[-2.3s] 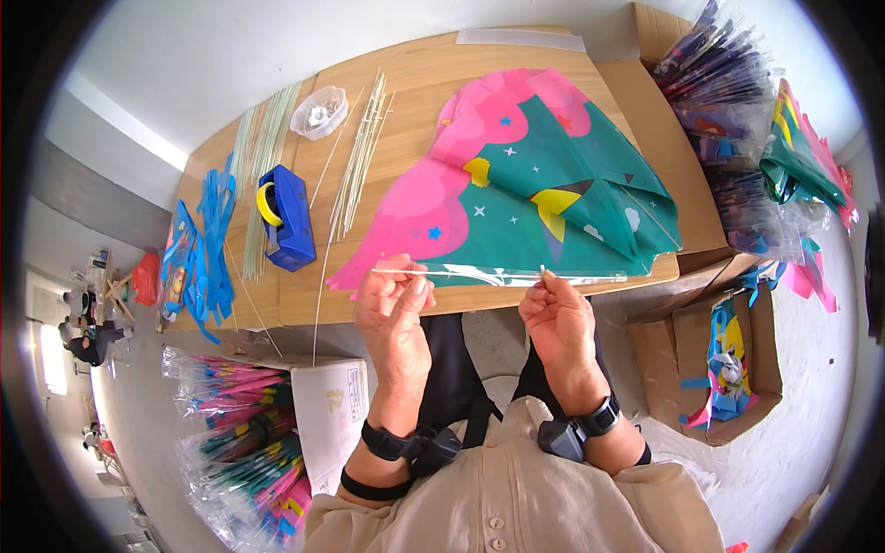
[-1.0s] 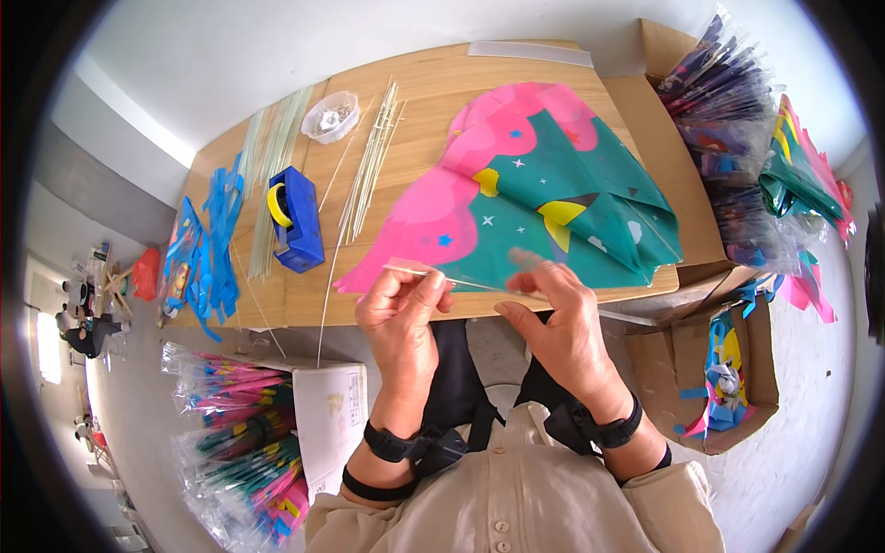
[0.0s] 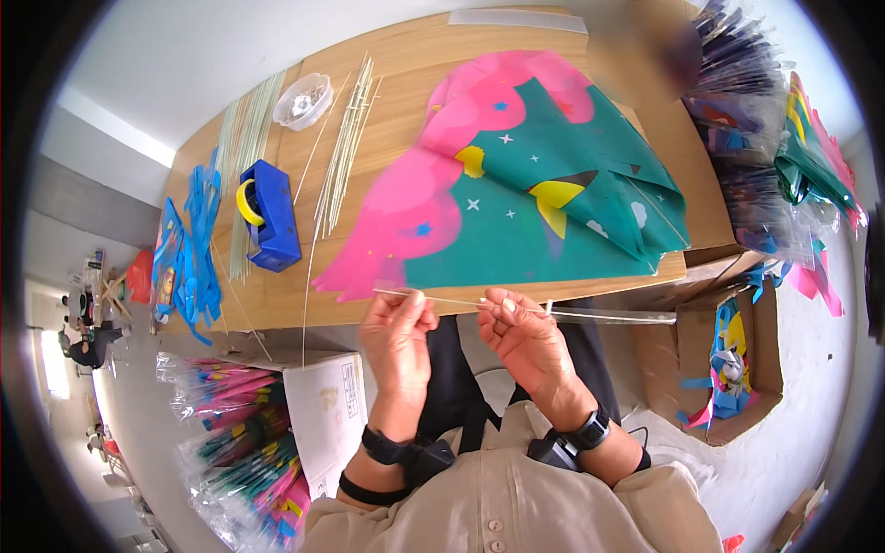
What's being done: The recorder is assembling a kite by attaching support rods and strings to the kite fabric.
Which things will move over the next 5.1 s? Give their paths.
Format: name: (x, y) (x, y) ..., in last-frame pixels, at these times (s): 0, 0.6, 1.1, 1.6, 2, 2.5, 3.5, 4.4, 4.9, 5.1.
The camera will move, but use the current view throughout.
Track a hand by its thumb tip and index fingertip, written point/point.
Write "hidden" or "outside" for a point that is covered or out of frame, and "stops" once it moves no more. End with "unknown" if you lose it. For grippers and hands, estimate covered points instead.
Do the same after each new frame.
thin rod with white connector and clear tape strip: (548, 310) (559, 304) (567, 301) (572, 300) (570, 302) (569, 301) (567, 299) (460, 294) (464, 311) (466, 313)
left hand: (417, 294)/(413, 295) (379, 296)/(380, 289) (396, 291)/(390, 294) (401, 292)/(394, 295) (392, 283)/(388, 285) (397, 285)/(394, 291) (397, 305)/(389, 272) (341, 348)/(334, 349) (344, 335)/(339, 336) (349, 336)/(344, 336)
right hand: (509, 302)/(500, 295) (524, 288)/(516, 295) (515, 291)/(507, 295) (522, 287)/(512, 294) (525, 289)/(512, 300) (526, 290)/(514, 300) (511, 298)/(502, 308) (485, 346)/(478, 324) (607, 277)/(600, 279) (605, 279)/(600, 284)

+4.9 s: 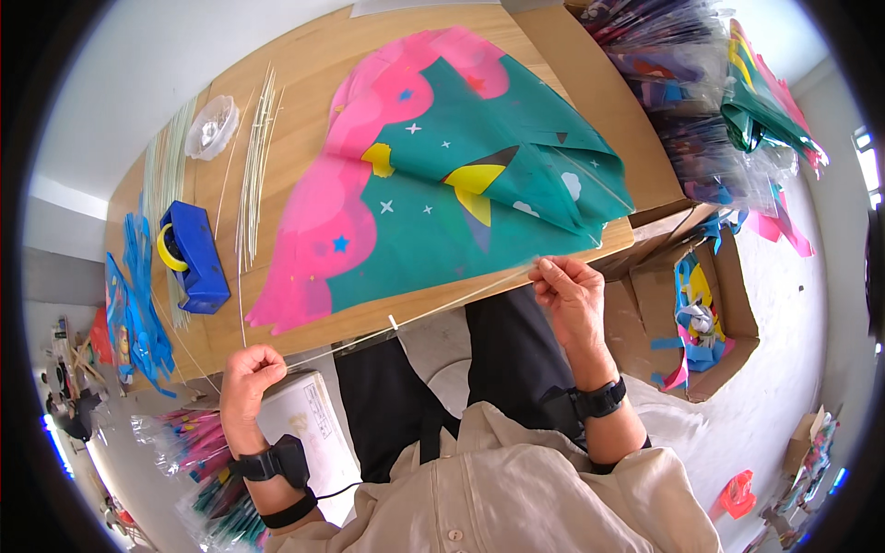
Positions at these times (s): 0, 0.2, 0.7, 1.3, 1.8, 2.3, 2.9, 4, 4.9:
thin rod with white connector and clear tape strip: (394, 325) (397, 327) (394, 299) (400, 274) stops
left hand: (283, 369)/(279, 371) (289, 368)/(284, 370) (287, 343)/(286, 344) (290, 322)/(291, 308) (291, 320)/(285, 300) stops
right hand: (545, 260)/(538, 264) (543, 264)/(539, 269) (533, 242)/(535, 252) (534, 226)/(535, 232) (528, 228)/(533, 234) (528, 228)/(534, 233) (528, 229)/(534, 233) (525, 233)/(534, 237) (529, 231)/(548, 235)

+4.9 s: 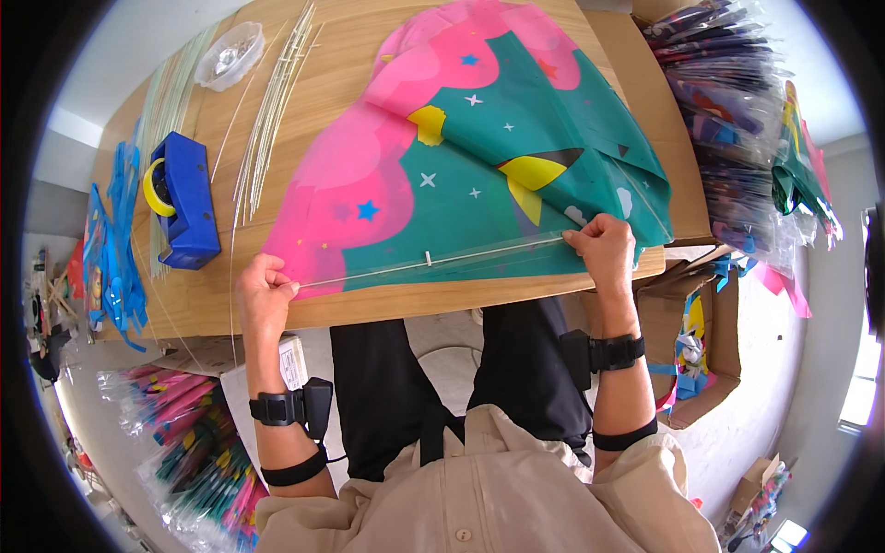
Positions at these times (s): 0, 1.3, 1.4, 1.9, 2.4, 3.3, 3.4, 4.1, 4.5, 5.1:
left hand: (293, 285)/(283, 264) (299, 284)/(286, 265) (298, 284)/(286, 264) (299, 283)/(286, 264) (300, 283)/(287, 264) (293, 279)/(283, 261) (292, 280)/(282, 261) (287, 278)/(281, 256) (276, 273)/(270, 247) (251, 265)/(239, 231)
right hand: (568, 237)/(586, 244) (574, 231)/(576, 231) (573, 232)/(575, 231) (572, 230)/(576, 232) (494, 305)/(500, 304) (355, 367)/(332, 324) (350, 366)/(327, 323) (305, 350)/(290, 311) (306, 361)/(292, 307) (368, 322)/(366, 281)

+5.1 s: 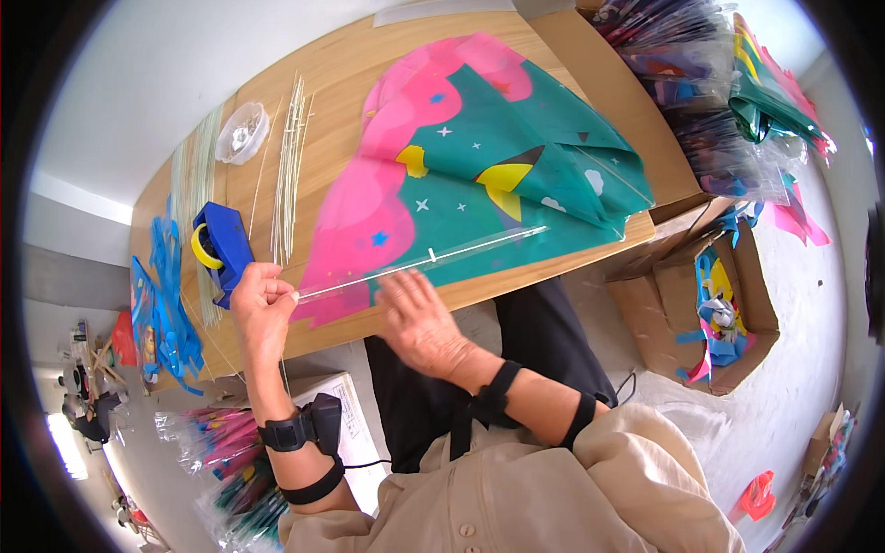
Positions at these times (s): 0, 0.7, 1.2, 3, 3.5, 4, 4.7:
thin rod with white connector and clear tape strip: (431, 257) (484, 228) (480, 174) (432, 270) stops
left hand: (291, 294)/(278, 269) (241, 237)/(231, 186) (122, 191)/(113, 130) (319, 309)/(301, 290) stops
right hand: (392, 329)/(385, 295) (485, 290)/(499, 243) (531, 263)/(529, 246) (558, 230)/(562, 232) stops

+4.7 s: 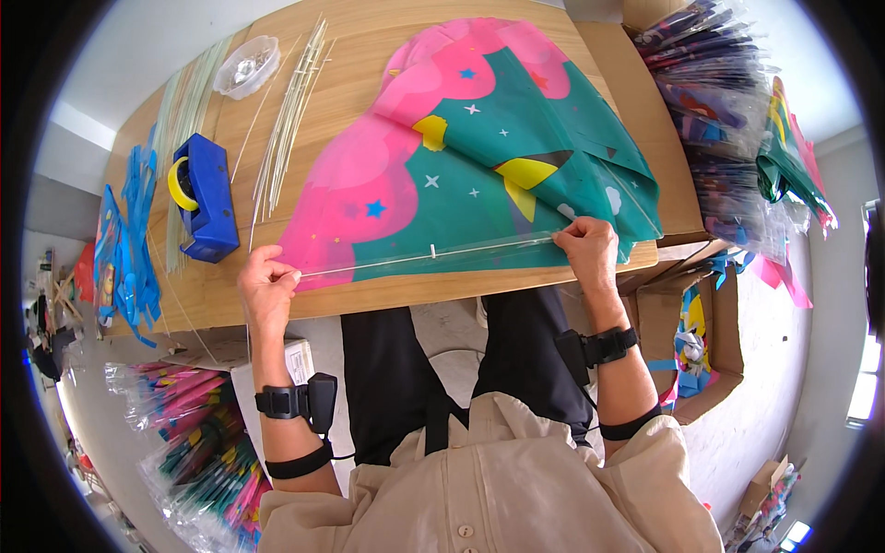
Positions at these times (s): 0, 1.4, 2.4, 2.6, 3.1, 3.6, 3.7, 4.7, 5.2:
left hand: (295, 272)/(281, 248) (304, 277)/(290, 256) (308, 276)/(295, 255) (308, 276)/(294, 254) (292, 275)/(290, 271) (307, 278)/(302, 280) (308, 278)/(303, 282) (401, 312)/(376, 261) (332, 307)/(297, 272)
right hand: (559, 236)/(566, 238) (560, 238)/(577, 241) (427, 319)/(440, 247) (428, 319)/(440, 247) (433, 321)/(440, 246) (435, 321)/(440, 246) stops

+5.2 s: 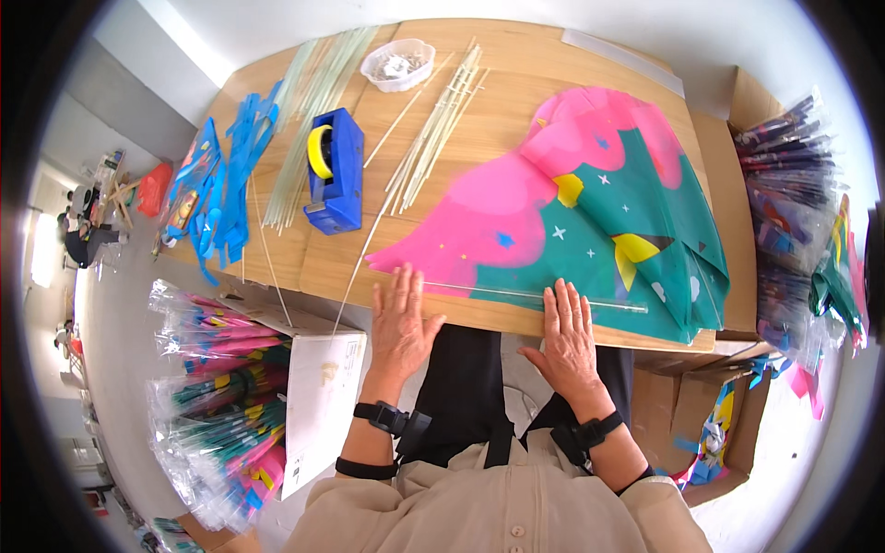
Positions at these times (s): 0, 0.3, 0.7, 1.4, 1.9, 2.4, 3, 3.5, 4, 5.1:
short piece of clear tape: hidden hidden hidden (316, 213) (325, 220) (427, 279) (430, 280) (428, 282) (428, 283) hidden
left hand: (433, 312)/(413, 271) (316, 246)/(313, 241) (322, 196)/(321, 198) (318, 218)/(314, 223) (331, 222)/(330, 227) (419, 277)/(418, 275) (425, 275)/(420, 273) (423, 275)/(421, 273) (397, 266)/(391, 253) (519, 333)/(523, 279)
right hand: (527, 351)/(554, 290) (524, 349)/(558, 287) (524, 348)/(548, 294) (505, 342)/(507, 307) (506, 342)/(505, 310) (452, 351)/(450, 305) (448, 349)/(446, 301) (440, 344)/(441, 288) (434, 339)/(440, 282) (545, 347)/(579, 292)

